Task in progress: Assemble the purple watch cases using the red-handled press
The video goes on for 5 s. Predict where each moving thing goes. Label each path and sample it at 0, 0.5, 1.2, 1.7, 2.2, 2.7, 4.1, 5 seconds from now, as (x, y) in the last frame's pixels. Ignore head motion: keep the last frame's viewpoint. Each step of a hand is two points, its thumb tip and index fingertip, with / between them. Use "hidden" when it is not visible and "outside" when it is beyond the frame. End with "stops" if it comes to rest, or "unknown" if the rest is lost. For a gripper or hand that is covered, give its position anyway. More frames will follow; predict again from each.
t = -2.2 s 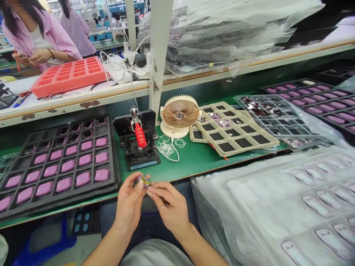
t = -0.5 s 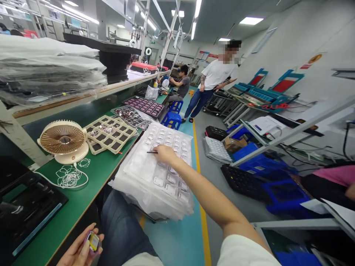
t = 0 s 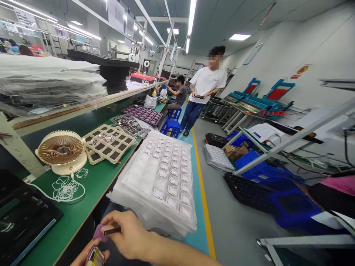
purple watch case with yellow-edged battery: hidden (71, 264) outside outside outside outside (31, 240) outside
purple watch back cover: (101, 232) (73, 240) outside outside outside outside (31, 239) outside
black tweezers: (112, 231) (86, 259) outside outside outside outside outside hidden
right hand: (106, 235)/(99, 229) (79, 249)/(73, 247) outside outside outside outside outside (31, 221)/(16, 222)

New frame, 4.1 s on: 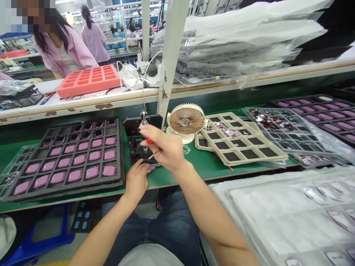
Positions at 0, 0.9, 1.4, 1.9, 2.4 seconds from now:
purple watch case with yellow-edged battery: (150, 168) (142, 163) (143, 154) hidden hidden
purple watch back cover: (150, 167) (142, 162) (143, 153) hidden hidden
black tweezers: (154, 154) hidden hidden hidden (25, 153)
red press handle: (149, 138) (143, 94) stops
closed purple watch case: hidden (149, 154) (164, 175) (67, 141) hidden
left hand: (146, 170)/(153, 165) (139, 169)/(142, 160) (148, 162)/(150, 153) (152, 163)/(148, 151) (151, 163)/(148, 152)
right hand: (143, 138)/(136, 129) (152, 158)/(147, 152) (163, 181)/(162, 171) (64, 144)/(69, 138) (32, 157)/(41, 155)

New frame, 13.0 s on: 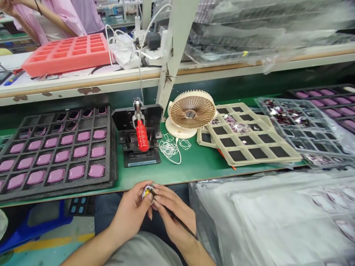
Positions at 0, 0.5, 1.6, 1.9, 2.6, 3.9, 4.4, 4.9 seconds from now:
black tweezers: (175, 216) (176, 219) (189, 164) (198, 162) (233, 122) (171, 194) (157, 194) (166, 188)
purple watch case with yellow-edged battery: (148, 193) (149, 195) (145, 186) (145, 191) (139, 211) (135, 184) stops
small shiny button piece: hidden hidden hidden hidden hidden (153, 198) (148, 195) (149, 191)
left hand: (154, 191)/(154, 183) (156, 193)/(156, 185) (141, 181)/(148, 174) (140, 187)/(145, 179) (138, 203)/(144, 198) (130, 184)/(132, 174) (131, 183)/(133, 174) (128, 182)/(132, 173)
right hand: (159, 204)/(155, 200) (159, 206)/(156, 201) (181, 160)/(181, 156) (184, 154)/(181, 156) (231, 122)/(239, 122) (154, 193)/(146, 188) (148, 192)/(141, 185) (153, 188)/(153, 188)

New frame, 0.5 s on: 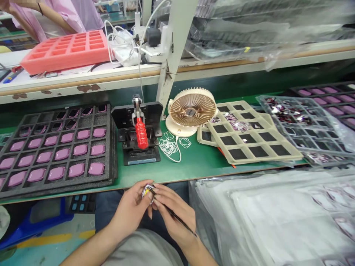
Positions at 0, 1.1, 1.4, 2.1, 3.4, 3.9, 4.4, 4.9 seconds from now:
black tweezers: (175, 216) (189, 162) (198, 160) (234, 120) (170, 192) (156, 191) (165, 185) (156, 187)
purple watch case with yellow-edged battery: (148, 192) (144, 184) (144, 188) (139, 208) (135, 182) (136, 181) (134, 181) (133, 183)
small shiny button piece: hidden hidden hidden hidden (152, 195) (147, 192) (149, 189) (140, 190)
left hand: (155, 190)/(155, 183) (141, 179)/(147, 171) (140, 184)/(145, 177) (137, 200)/(143, 196) (129, 182)/(131, 172) (131, 181)/(132, 172) (128, 180)/(131, 170) (132, 192)/(128, 181)
right hand: (158, 203)/(155, 199) (181, 158)/(180, 154) (184, 152)/(181, 154) (232, 120)/(239, 120) (154, 191)/(145, 186) (147, 189)/(140, 183) (153, 185)/(153, 186) (144, 189)/(147, 194)

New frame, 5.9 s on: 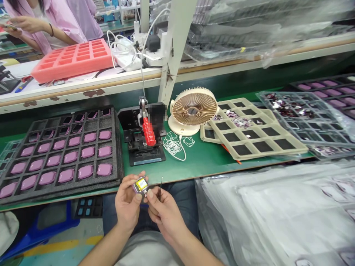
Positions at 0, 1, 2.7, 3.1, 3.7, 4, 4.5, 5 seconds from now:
black tweezers: (160, 191) (162, 201) (264, 246) (204, 212) (203, 225) (202, 233) (185, 233) (180, 236)
purple watch case with yellow-edged battery: (141, 185) (143, 187) hidden hidden hidden (165, 201) (160, 203) (159, 203)
purple watch back cover: hidden hidden (235, 230) (183, 205) (183, 207) (175, 204) (163, 203) (162, 202)
right hand: (149, 190)/(150, 198) (147, 195)/(148, 191) (248, 230)/(249, 225) (178, 204)/(186, 208) (189, 210)/(185, 210) (179, 215)/(176, 208) (169, 213)/(165, 208) (169, 214)/(161, 207)

